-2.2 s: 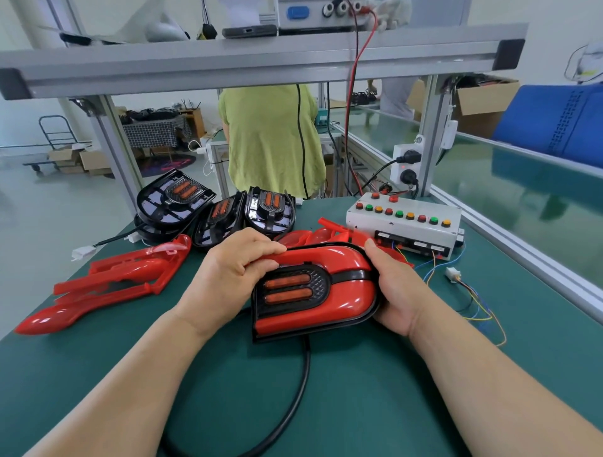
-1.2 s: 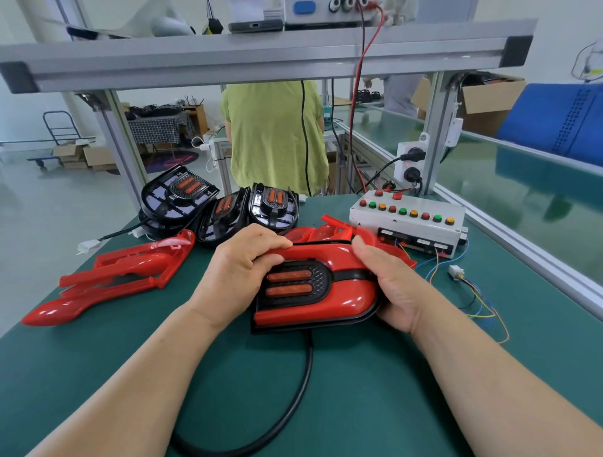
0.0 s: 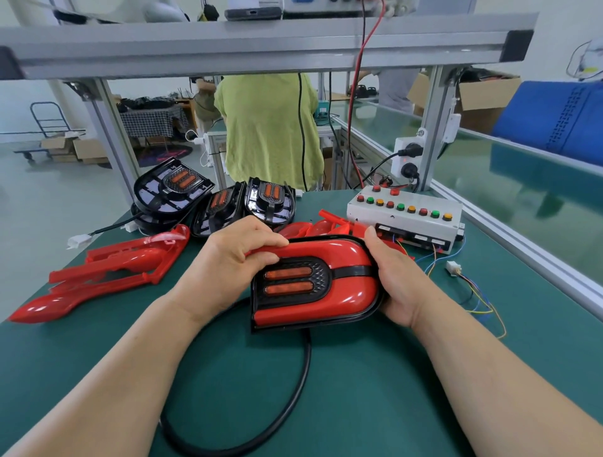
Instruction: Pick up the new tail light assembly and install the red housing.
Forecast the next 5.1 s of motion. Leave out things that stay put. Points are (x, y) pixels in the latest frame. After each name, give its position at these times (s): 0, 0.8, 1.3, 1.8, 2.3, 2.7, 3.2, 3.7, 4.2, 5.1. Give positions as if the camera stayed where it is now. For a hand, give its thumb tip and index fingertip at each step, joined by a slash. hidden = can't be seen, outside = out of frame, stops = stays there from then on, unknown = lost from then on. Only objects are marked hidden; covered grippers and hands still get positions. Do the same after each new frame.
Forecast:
red and black tail light assembly with cable: (316, 282) (315, 282) (314, 282) (314, 283) (308, 283) (311, 283) (324, 267) (333, 260) (340, 260) (338, 279)
left hand: (275, 255)/(287, 242) (279, 244)/(278, 226) (270, 242)/(286, 252) (275, 241)/(294, 250) (274, 242)/(284, 241) (284, 242)/(289, 244) (276, 228)/(279, 226) (245, 268)/(232, 264) (277, 263)/(264, 288) (237, 246)/(246, 233)
right hand: (362, 225)/(337, 243) (339, 256)/(332, 248) (338, 254)/(332, 247) (342, 257)/(331, 249) (341, 260)/(333, 246) (337, 266)/(331, 251) (352, 248)/(342, 241) (362, 241)/(349, 236) (367, 242)/(355, 237) (356, 254)/(342, 248)

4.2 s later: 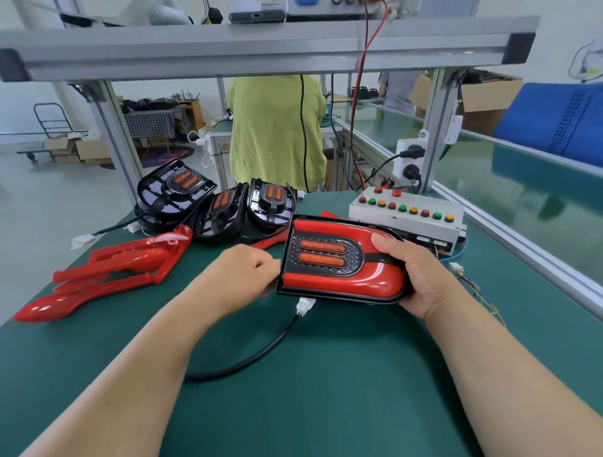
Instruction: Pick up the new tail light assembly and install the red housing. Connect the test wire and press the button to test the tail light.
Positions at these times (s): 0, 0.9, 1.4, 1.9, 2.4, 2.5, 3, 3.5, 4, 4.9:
red and black tail light assembly with cable: (344, 260) (339, 280) (328, 284) (329, 289) (348, 304) stops
multicolored test wires with white connector: (472, 287) (472, 287) (472, 287) (472, 287) (472, 287) (472, 287) (451, 274) (346, 229) (354, 236) (347, 237)
left hand: (280, 263)/(266, 288) (240, 246)/(249, 233) (267, 232)/(276, 227) (278, 234)/(286, 231) (276, 236)/(285, 232) (276, 237)/(284, 232) (278, 236)/(289, 233) (296, 237)/(305, 238) (304, 235)/(311, 226) (330, 238)/(343, 232)
right hand: (369, 242)/(357, 237) (359, 255)/(344, 248) (357, 236)/(343, 250) (363, 244)/(381, 274) (415, 226)/(419, 226) (449, 234)/(446, 231) (452, 251)/(456, 266) (349, 224)/(344, 237) (349, 245)/(346, 236) (348, 237)/(338, 233)

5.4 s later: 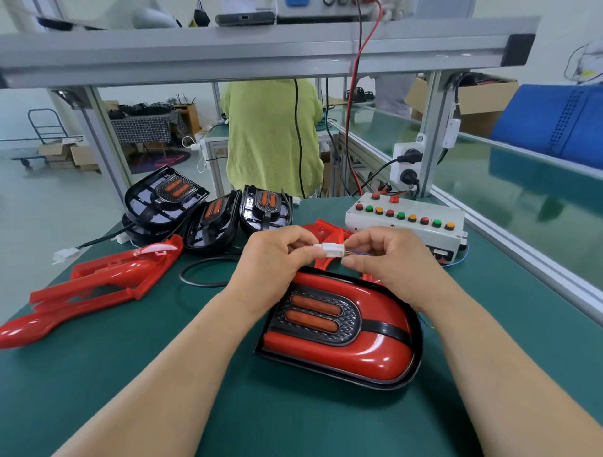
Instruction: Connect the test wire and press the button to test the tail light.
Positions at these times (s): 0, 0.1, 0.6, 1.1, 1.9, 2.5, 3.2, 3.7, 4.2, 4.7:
multicolored test wires with white connector: (343, 251) (340, 251) (345, 253) (350, 247) (387, 248) (389, 245) (388, 246) (389, 246) (389, 249) (386, 256)
left hand: (324, 250)/(322, 249) (323, 251)/(322, 250) (326, 253)/(330, 251) (330, 244)/(335, 242) (349, 220)/(356, 206) (348, 223)/(359, 202) (362, 225)/(391, 199) (364, 232)/(390, 195) (407, 215)/(420, 200) (402, 227)/(439, 213)
right hand: (338, 261)/(344, 251) (339, 259)/(343, 251) (338, 257)/(343, 254) (346, 252)/(352, 248) (371, 257)/(371, 248) (372, 257)/(372, 246) (371, 257)/(371, 247) (370, 257)/(370, 248) (370, 260)/(367, 249) (369, 267)/(368, 261)

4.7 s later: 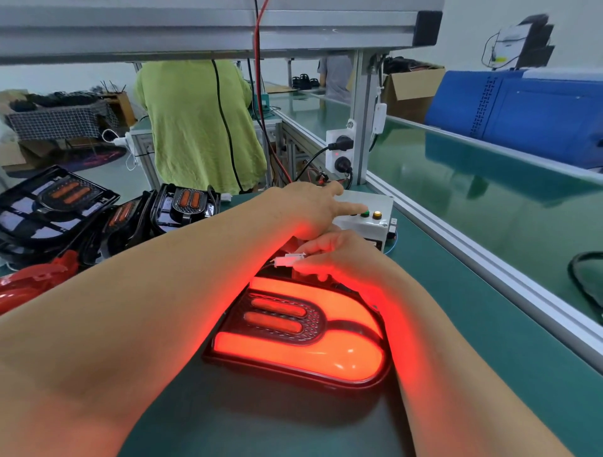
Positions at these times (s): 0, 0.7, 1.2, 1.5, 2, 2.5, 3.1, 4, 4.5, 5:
multicolored test wires with white connector: (299, 258) (295, 259) (295, 258) (295, 259) (292, 259) (277, 260) (268, 258) (296, 241) (314, 268) (316, 272)
left hand: (331, 219)/(367, 202) (326, 223)/(365, 204) (326, 220)/(364, 205) (320, 218)/(362, 203) (283, 197)/(289, 187) (260, 243)/(269, 258) (269, 255)/(276, 252) (251, 252)/(255, 252) (243, 271)/(253, 264) (215, 338)/(232, 299)
right hand: (293, 268)/(293, 261) (291, 267)/(292, 261) (287, 266)/(289, 259) (289, 266)/(290, 260) (288, 270)/(290, 261) (283, 267)/(280, 255) (275, 262)/(274, 252) (301, 247)/(303, 239) (314, 267)/(319, 262) (319, 219)/(317, 223)

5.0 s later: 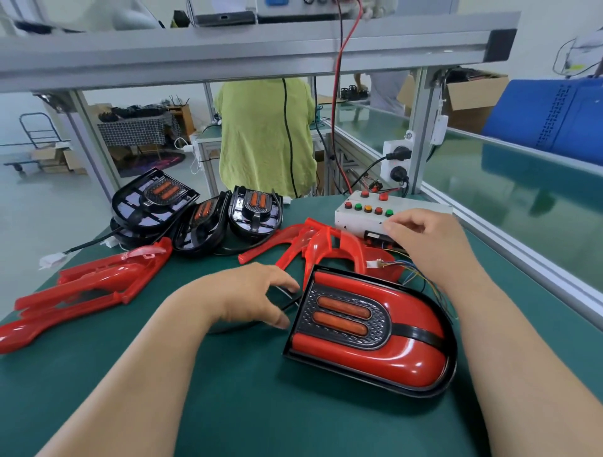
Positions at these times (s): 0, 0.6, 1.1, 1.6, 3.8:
red and black tail light assembly with cable: (371, 329) (371, 329) (368, 331) (373, 332) (304, 266)
left hand: (287, 320)/(300, 288) (293, 270)/(300, 273) (321, 251)/(322, 275) (324, 258)/(319, 281) (269, 214)/(275, 220)
right hand: (385, 222)/(384, 225) (351, 253)/(345, 259) (349, 252)/(344, 256) (361, 242)/(354, 245) (318, 254)/(291, 256)

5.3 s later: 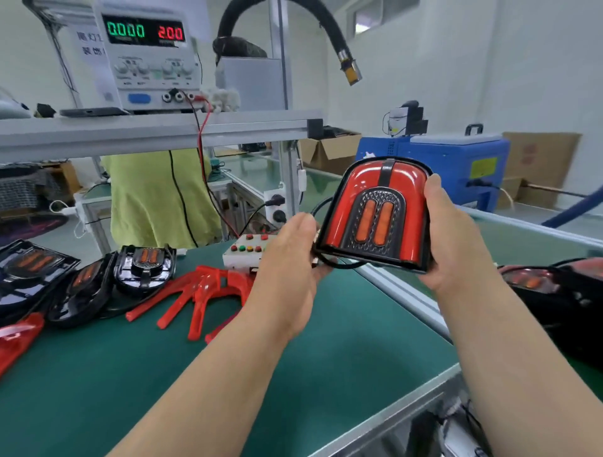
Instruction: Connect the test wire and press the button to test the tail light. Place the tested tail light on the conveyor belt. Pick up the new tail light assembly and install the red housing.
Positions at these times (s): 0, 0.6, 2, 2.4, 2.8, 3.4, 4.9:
red and black tail light assembly with cable: (378, 214) (579, 213) outside outside outside outside hidden
left hand: (314, 221)/(329, 234) (484, 227)/(515, 230) outside outside outside (538, 308)/(509, 266) (145, 301)/(132, 308)
right hand: (427, 176)/(395, 189) outside/(580, 180) outside outside outside (597, 243)/(595, 211) (231, 286)/(243, 283)

